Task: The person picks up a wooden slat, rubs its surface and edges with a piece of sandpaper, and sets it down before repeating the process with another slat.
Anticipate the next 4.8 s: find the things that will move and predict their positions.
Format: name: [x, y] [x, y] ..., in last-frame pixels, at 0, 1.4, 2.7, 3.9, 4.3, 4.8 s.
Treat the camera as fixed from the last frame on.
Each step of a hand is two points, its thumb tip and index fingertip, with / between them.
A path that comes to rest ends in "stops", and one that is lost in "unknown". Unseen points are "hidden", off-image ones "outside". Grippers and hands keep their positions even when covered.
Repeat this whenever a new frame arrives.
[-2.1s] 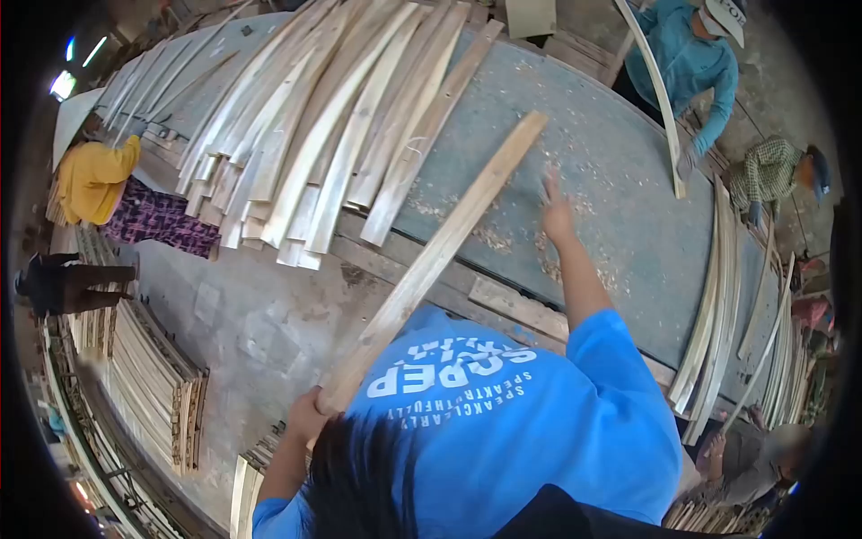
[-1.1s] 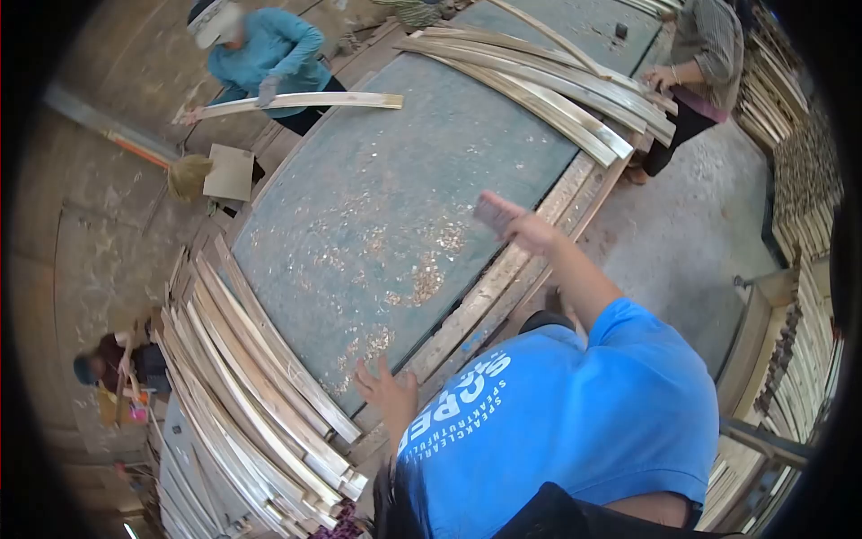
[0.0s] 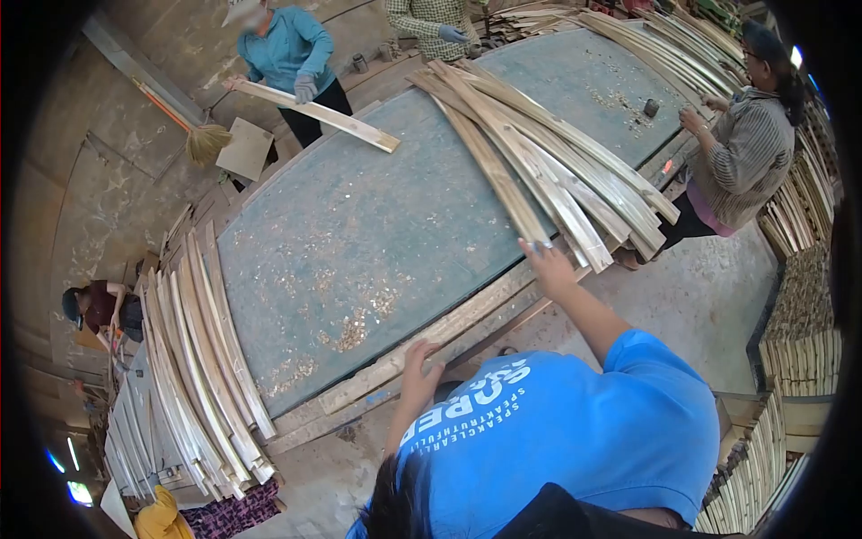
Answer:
curved wooden slat with chalk mark: [488, 155] [380, 285] [264, 454] [254, 503] [258, 507] [266, 504]
piece of sandpaper: [539, 251] [487, 291] [359, 390] [322, 394] [312, 416] [317, 424]
left hand: [442, 363]/[435, 346] [366, 458]/[368, 434] [306, 482]/[354, 481] [274, 504]/[304, 486] [276, 506]/[305, 489] [282, 504]/[311, 488]
right hand: [542, 275]/[522, 239] [503, 294]/[482, 268] [379, 378]/[347, 385] [341, 395]/[308, 390] [329, 419]/[305, 418] [317, 424]/[309, 413]

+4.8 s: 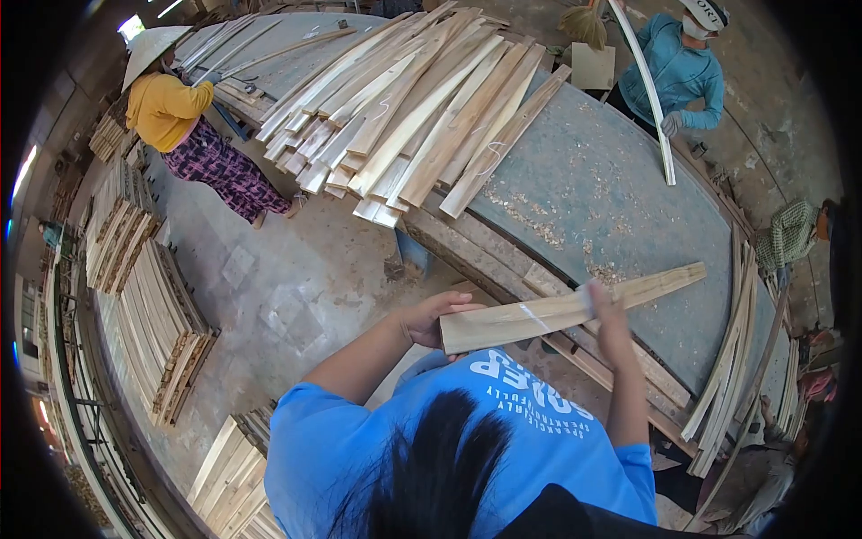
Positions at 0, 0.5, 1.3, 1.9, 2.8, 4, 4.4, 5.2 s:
curved wooden slat with chalk mark: [576, 306] [576, 308] [576, 310] [580, 312] [609, 321] [615, 335] [558, 231] [464, 100]
piece of sandpaper: [590, 298] [622, 295] [630, 300] [596, 305] [666, 326] [674, 282] [668, 264] [661, 269]
left hand: [466, 291]/[495, 315] [466, 291]/[495, 318] [468, 302]/[487, 322] [469, 302]/[495, 320] [484, 386]/[480, 346] [508, 455]/[492, 429] [490, 396]/[463, 377] [424, 195]/[403, 173]
right hand: [601, 302]/[592, 284] [635, 283]/[622, 284] [632, 304]/[632, 284] [597, 312]/[601, 290] [655, 348]/[680, 318] [676, 293]/[674, 284] [668, 283]/[675, 256] [671, 281]/[680, 273]

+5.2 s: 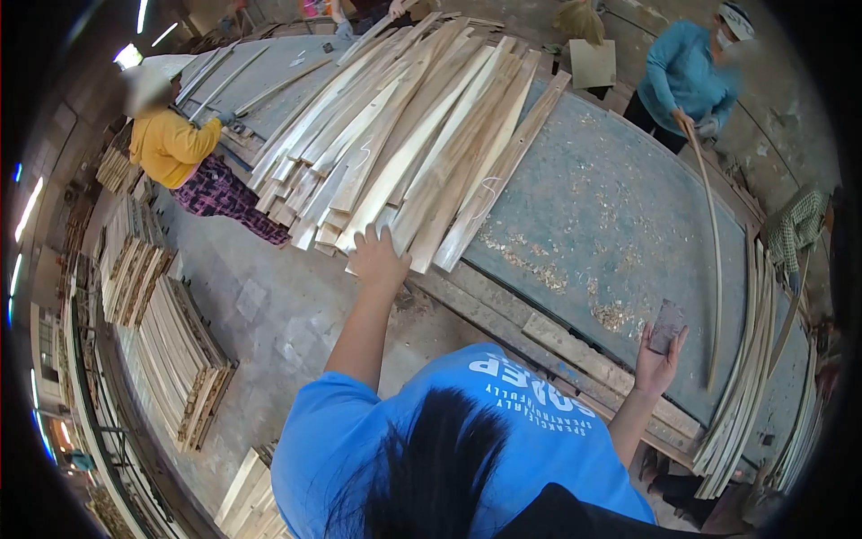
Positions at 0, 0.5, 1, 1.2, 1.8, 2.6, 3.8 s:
pale grey-streaked wooden slat: hidden hidden [764, 398] [764, 398] [764, 398] [764, 398] [734, 378]
piece of sandpaper: [667, 326] [708, 384] [683, 395] [687, 391] [688, 394] [726, 433] [706, 440]
left hand: [409, 260]/[385, 236] [516, 321]/[528, 290] [602, 389]/[610, 364] [620, 407]/[626, 383] [654, 410]/[657, 390] [666, 395]/[659, 381] [689, 424]/[677, 427]
right hand: [676, 338]/[689, 323] [707, 399]/[725, 383] [696, 392]/[711, 373] [688, 397]/[698, 377] [676, 408]/[696, 378] [709, 444]/[727, 425] [691, 450]/[707, 432]

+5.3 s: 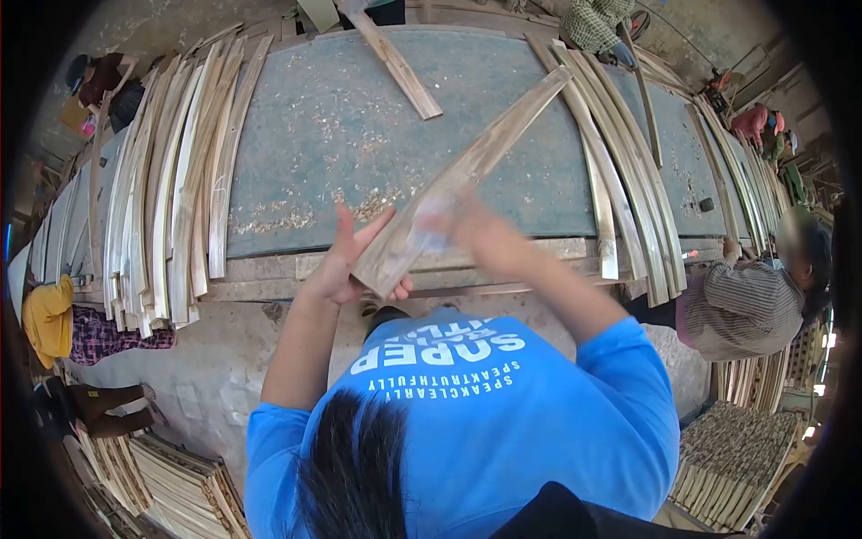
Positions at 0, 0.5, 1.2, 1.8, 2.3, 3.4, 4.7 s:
pale grey-streaked wooden slat: [465, 172] [433, 168] [394, 201] [375, 211] [370, 207] [372, 193] [331, 223]
piece of sandpaper: [432, 222] [378, 218] [333, 265] [393, 238] [294, 261] [306, 258] [325, 233]
left hand: [328, 207]/[396, 214] [315, 236]/[361, 233] [301, 295]/[318, 270] [286, 293]/[303, 277] [249, 248]/[296, 260] [280, 294]/[301, 278] [253, 340]/[253, 306]
right hand: [448, 221]/[434, 199] [430, 186]/[425, 167] [353, 278]/[330, 261] [394, 270]/[405, 211] [309, 285]/[282, 266] [330, 273]/[298, 255] [345, 247]/[321, 217]

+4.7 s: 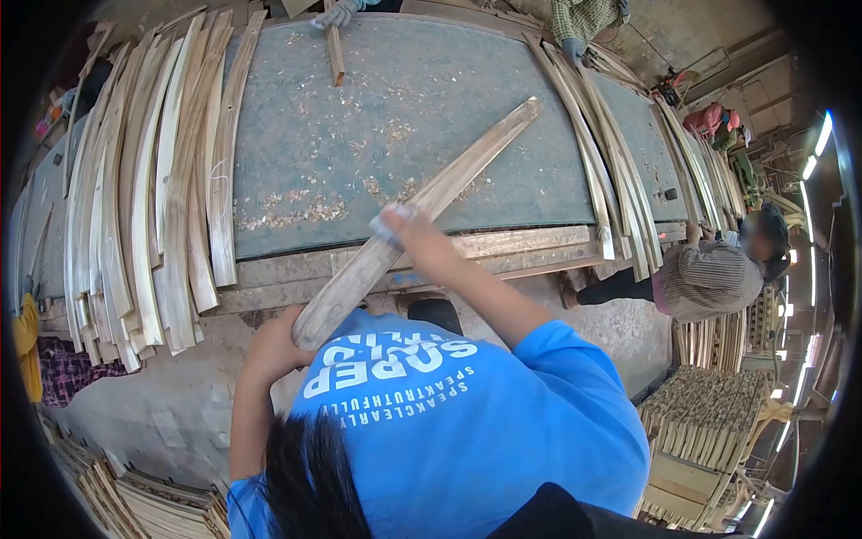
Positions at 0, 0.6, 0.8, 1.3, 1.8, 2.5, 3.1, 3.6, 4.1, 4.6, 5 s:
pale grey-streaked wooden slat: [420, 213] [414, 221] [413, 222] [361, 234] [337, 260] [370, 275] [396, 273] [395, 269] [385, 271] [387, 260] [386, 257]
piece of sandpaper: [395, 224] [398, 220] [386, 236] [423, 207] [467, 168] [461, 172] [464, 189] [485, 156] [497, 142] [480, 157] [481, 165]
left hand: [324, 356]/[310, 314] [326, 360]/[307, 317] [323, 364]/[303, 318] [215, 378]/[206, 346] [183, 415]/[172, 391] [219, 477]/[196, 455] [270, 523]/[236, 501] [269, 537]/[233, 515] outside/[237, 524] outside/[231, 526] [277, 525]/[244, 507]
right hand: [417, 238]/[392, 207] [425, 234]/[405, 197] [425, 242]/[394, 210] [449, 226]/[422, 197] [481, 190]/[466, 160] [473, 181]/[463, 157] [490, 191]/[471, 165] [496, 146]/[477, 152] [498, 143]/[486, 140] [489, 161]/[466, 153] [492, 177]/[474, 156]

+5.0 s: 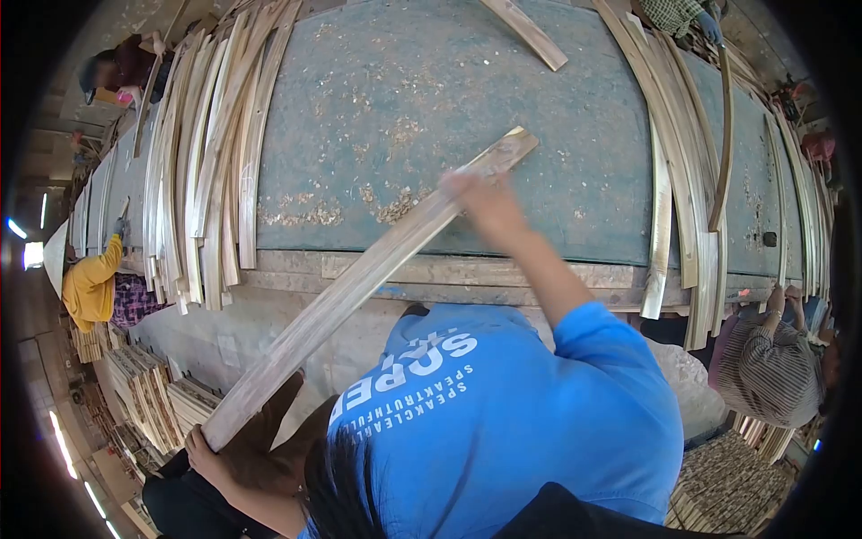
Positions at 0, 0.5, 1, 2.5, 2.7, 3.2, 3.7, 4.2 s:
pale grey-streaked wooden slat: [373, 267] [380, 261] [424, 262] [417, 250] [415, 249] [418, 247] [429, 255] [283, 205]
piece of sandpaper: [455, 189] [434, 206] [488, 146] [494, 116] [495, 111] [473, 135] [536, 123] [519, 176]
left hand: [210, 444]/[196, 427] [225, 438]/[207, 415] [319, 447]/[311, 429] [301, 428]/[288, 403] [297, 425]/[285, 400] [298, 425]/[287, 401] [349, 432]/[334, 419] [300, 351]/[284, 345]
right hand: [471, 203]/[445, 177] [467, 220]/[429, 207] [499, 153]/[484, 137] [492, 132]/[490, 107] [495, 124]/[492, 100] [490, 150]/[469, 126] [547, 127]/[542, 99] [515, 199]/[536, 153]

